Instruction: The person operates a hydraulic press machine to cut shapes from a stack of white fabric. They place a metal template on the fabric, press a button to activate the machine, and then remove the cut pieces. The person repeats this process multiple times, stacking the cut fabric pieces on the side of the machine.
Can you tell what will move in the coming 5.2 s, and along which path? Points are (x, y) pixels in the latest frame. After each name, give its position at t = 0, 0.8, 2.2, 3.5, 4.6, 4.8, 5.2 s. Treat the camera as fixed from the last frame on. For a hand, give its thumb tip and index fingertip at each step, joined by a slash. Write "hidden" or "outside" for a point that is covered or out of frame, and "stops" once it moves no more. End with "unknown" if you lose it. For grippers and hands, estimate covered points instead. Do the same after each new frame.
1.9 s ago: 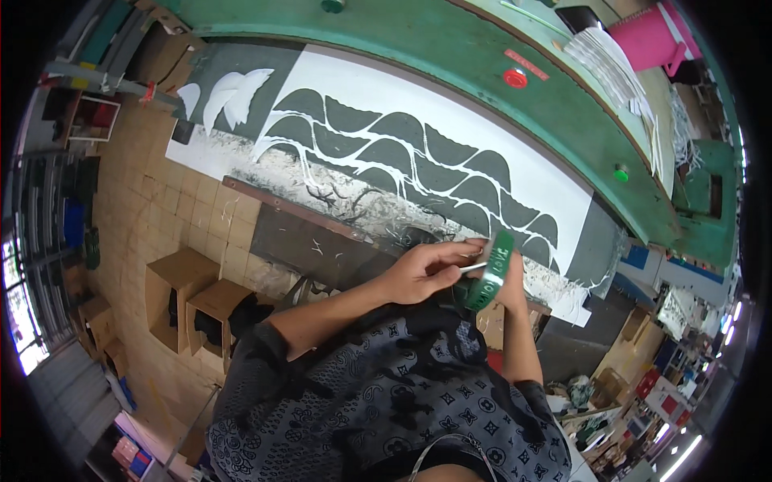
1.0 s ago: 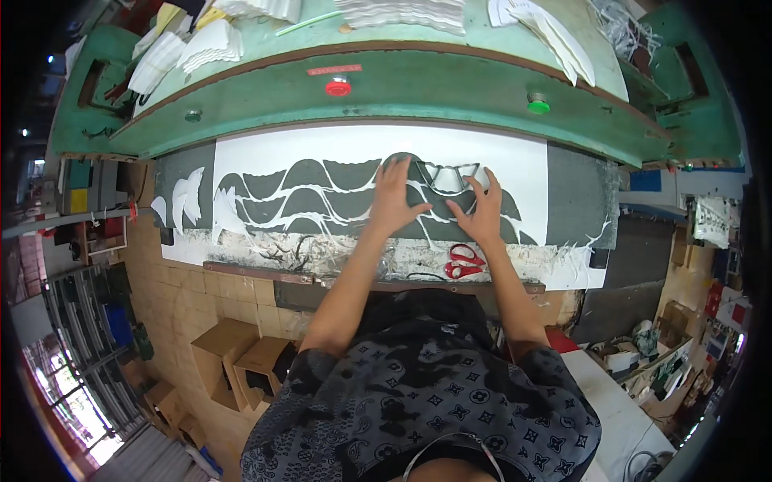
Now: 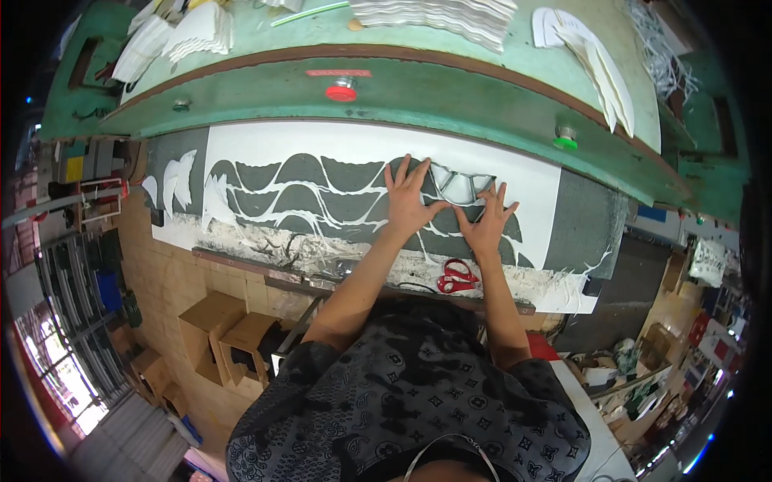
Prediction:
green metal cutting die: (461, 187) hidden (441, 198) (405, 316) (496, 204) stops
red-handled scissors: (457, 278) (461, 273) (452, 293) stops
sliding press table with grey cutting mat: (376, 223) (378, 207) (379, 216) stops
left hand: (449, 205)/(427, 158) (409, 292)/(403, 280) (413, 205)/(410, 177) (368, 284)/(381, 283) (471, 213)/(469, 200) stops
right hand: (456, 206)/(478, 193) (443, 284)/(453, 273) (448, 218)/(456, 187) (400, 319)/(389, 305) (502, 215)/(521, 197) stops

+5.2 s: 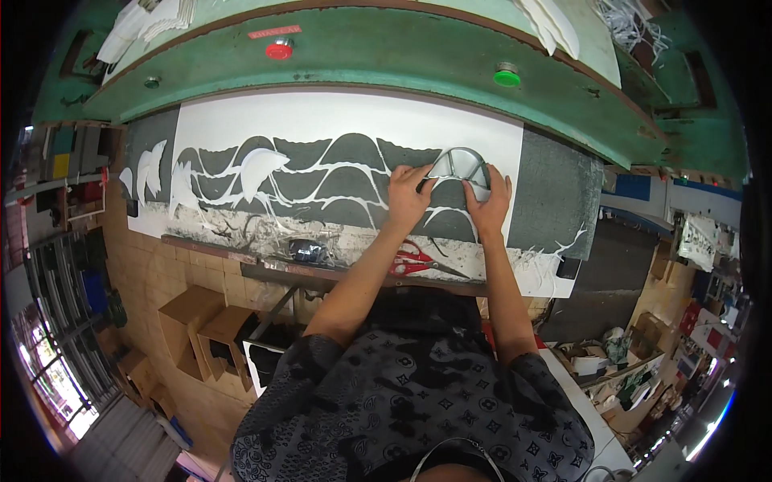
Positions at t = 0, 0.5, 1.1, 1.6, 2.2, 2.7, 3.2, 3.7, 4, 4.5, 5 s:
green metal cutting die: (460, 167) (460, 167) hidden hidden (462, 171) (464, 226) (440, 267) (399, 292) (373, 253) (364, 258) (364, 258)
stack of white crescent fabric pieces: (261, 169) (261, 169) (261, 169) (261, 169) (261, 169) (261, 169) (261, 169) (261, 169) (274, 162) (301, 237) (268, 212)
white crescent fabric piece: (182, 187) (182, 187) (182, 187) (182, 187) (182, 187) (182, 187) (182, 187) (182, 187) (182, 187) (182, 187) (205, 185)
white fabric sheet with cutouts: (347, 160) (347, 160) (347, 160) (344, 156) (343, 169) (328, 159) stops
sliding press table with grey cutting mat: (356, 202) (356, 202) (356, 189) (358, 177) (352, 190) (336, 187) stops
left hand: (435, 182)/(431, 167) (435, 181)/(428, 158) (450, 237)/(431, 238) (398, 272)/(384, 245) (403, 242)/(390, 219) (425, 227)/(417, 189) (433, 300)/(442, 255) (356, 290)/(357, 276) (279, 171)/(266, 152) (236, 193)/(223, 182) (214, 197)/(195, 185)
right hand: (466, 184)/(488, 166) (467, 187)/(490, 169) (427, 298)/(434, 273) (448, 279)/(460, 267) (449, 265)/(460, 254) (460, 238)/(479, 212) (432, 289)/(435, 250) (396, 291)/(386, 279) (388, 256)/(375, 231) (303, 225)/(308, 203) (256, 204)/(260, 193)

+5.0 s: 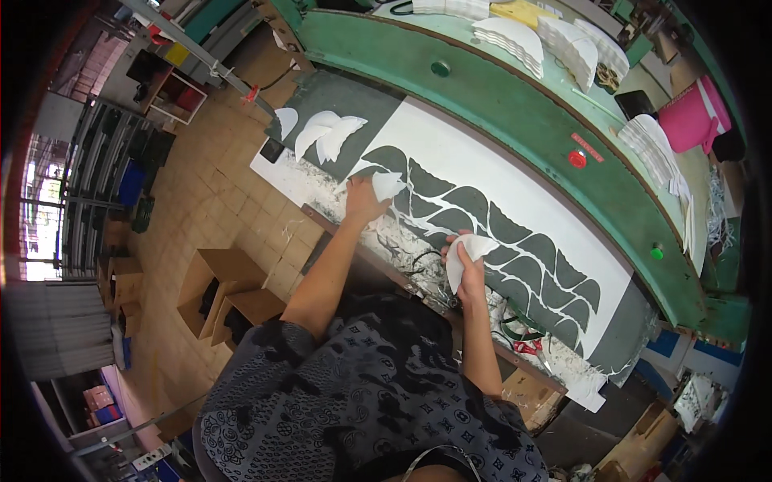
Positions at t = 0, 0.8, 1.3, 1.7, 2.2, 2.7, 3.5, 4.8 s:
stack of white crescent fabric pieces: (466, 255) (358, 178) (312, 210) (332, 182) (338, 169) (338, 223) (322, 187) (333, 211)
white crescent fabric piece: (386, 186) (333, 152) hidden hidden hidden hidden hidden hidden
small pile of white crescent fabric pieces: (328, 134) (328, 134) (347, 142) (358, 124) (339, 165) hidden hidden hidden
left hand: (388, 202)/(369, 177) (333, 162)/(328, 142) (359, 154)/(365, 129) (369, 123)/(375, 108) (338, 141)/(347, 126) (330, 158)/(331, 130) (318, 196)/(334, 186) (320, 161)/(324, 146)
right hand: (459, 243)/(459, 233) (363, 177)/(372, 171) (315, 229)/(329, 199) (334, 188)/(375, 165) (344, 181)/(362, 183) (325, 224)/(362, 207) (321, 186)/(346, 176) (331, 198)/(354, 194)

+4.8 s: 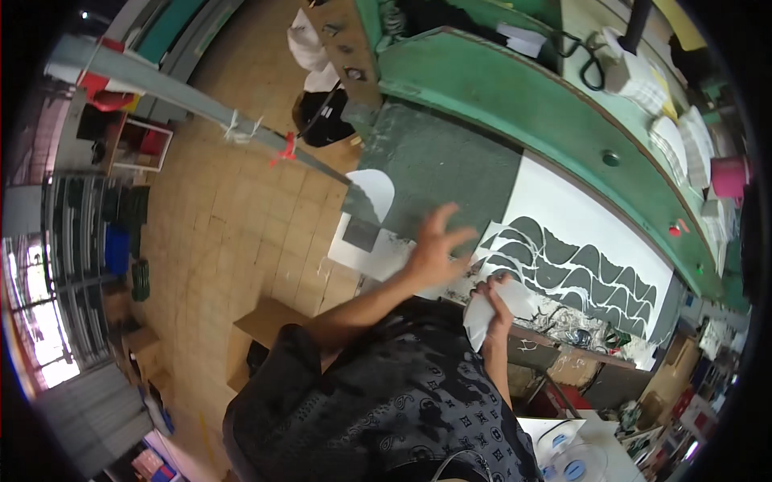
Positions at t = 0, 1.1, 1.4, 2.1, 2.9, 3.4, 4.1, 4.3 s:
stack of white crescent fabric pieces: (495, 307) (481, 240) (459, 215) (489, 259) (461, 218) (447, 219) stops
left hand: (468, 255)/(467, 233) (468, 251)/(466, 224) (450, 219)/(446, 197) (450, 257)/(465, 247) (449, 223)/(444, 203) (444, 224)/(441, 205) (454, 240)/(450, 188) (454, 246)/(455, 192)
right hand: (488, 292)/(496, 274) (480, 239)/(490, 218) (471, 233)/(484, 212) (480, 242)/(484, 221) (467, 232)/(478, 217) (444, 234)/(459, 203) (433, 225)/(448, 194) (432, 221)/(446, 202)

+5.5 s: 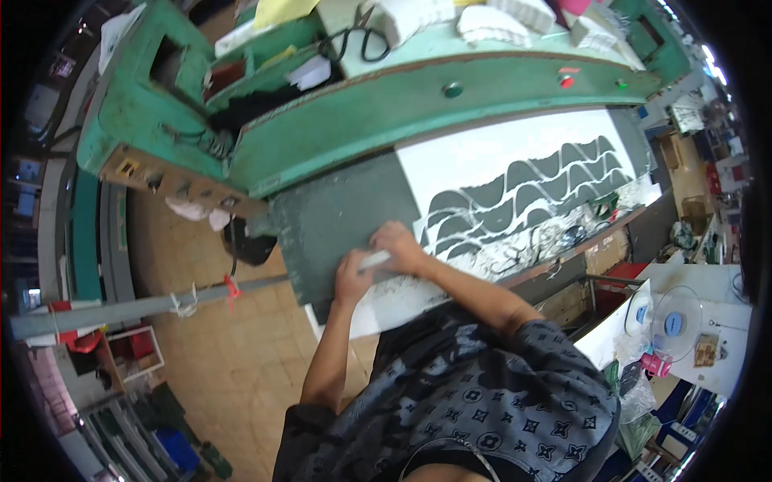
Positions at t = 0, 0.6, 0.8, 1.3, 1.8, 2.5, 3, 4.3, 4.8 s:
stack of white crescent fabric pieces: (375, 259) (378, 253) (394, 258) (490, 121) (492, 12) (479, 14) (487, 11) hidden hidden
left hand: (378, 263)/(370, 252) (374, 262)/(365, 243) (385, 269)/(380, 256) (458, 132)/(457, 113) (488, 26)/outside (477, 39)/(464, 2) (482, 25)/outside (578, 229)/(571, 212) (587, 203)/(592, 172)
right hand: (378, 263)/(379, 249) (380, 262)/(368, 249) (398, 267)/(389, 254) (513, 134)/(512, 109) (498, 22)/(505, 18) (501, 44)/(494, 16) (525, 42)/(528, 12) (601, 292)/(601, 289) (620, 313)/(621, 315)

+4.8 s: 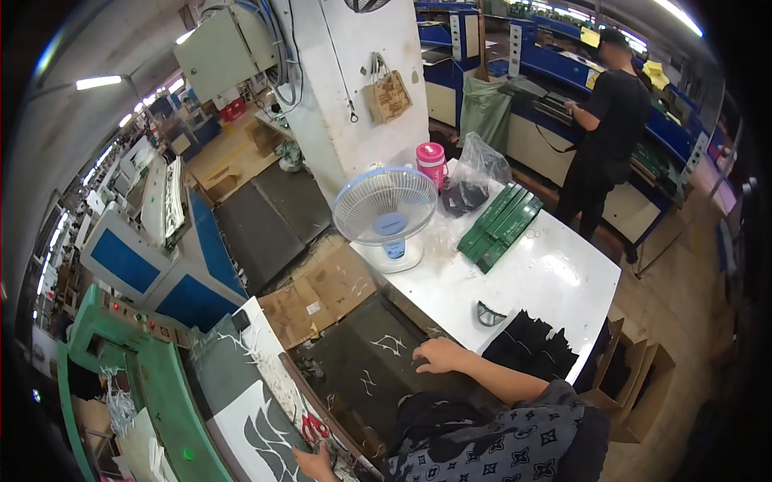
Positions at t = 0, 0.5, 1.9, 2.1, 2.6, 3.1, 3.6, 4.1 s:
green metal cutting die: hidden hidden (224, 403) (231, 401) (241, 406) (248, 406) stops
left hand: (326, 446)/(292, 448) (329, 450)/(292, 450) (242, 410)/(229, 421) (243, 409)/(231, 419) (256, 405)/(244, 417) (266, 395)/(251, 407) (267, 396)/(257, 402) (270, 396)/(257, 401)
right hand: (419, 373)/(419, 360) (404, 413)/(395, 401) (239, 379)/(237, 377) (246, 390)/(230, 386) (256, 393)/(244, 393) (256, 394)/(238, 397) (254, 394)/(231, 400) (257, 394)/(241, 393)

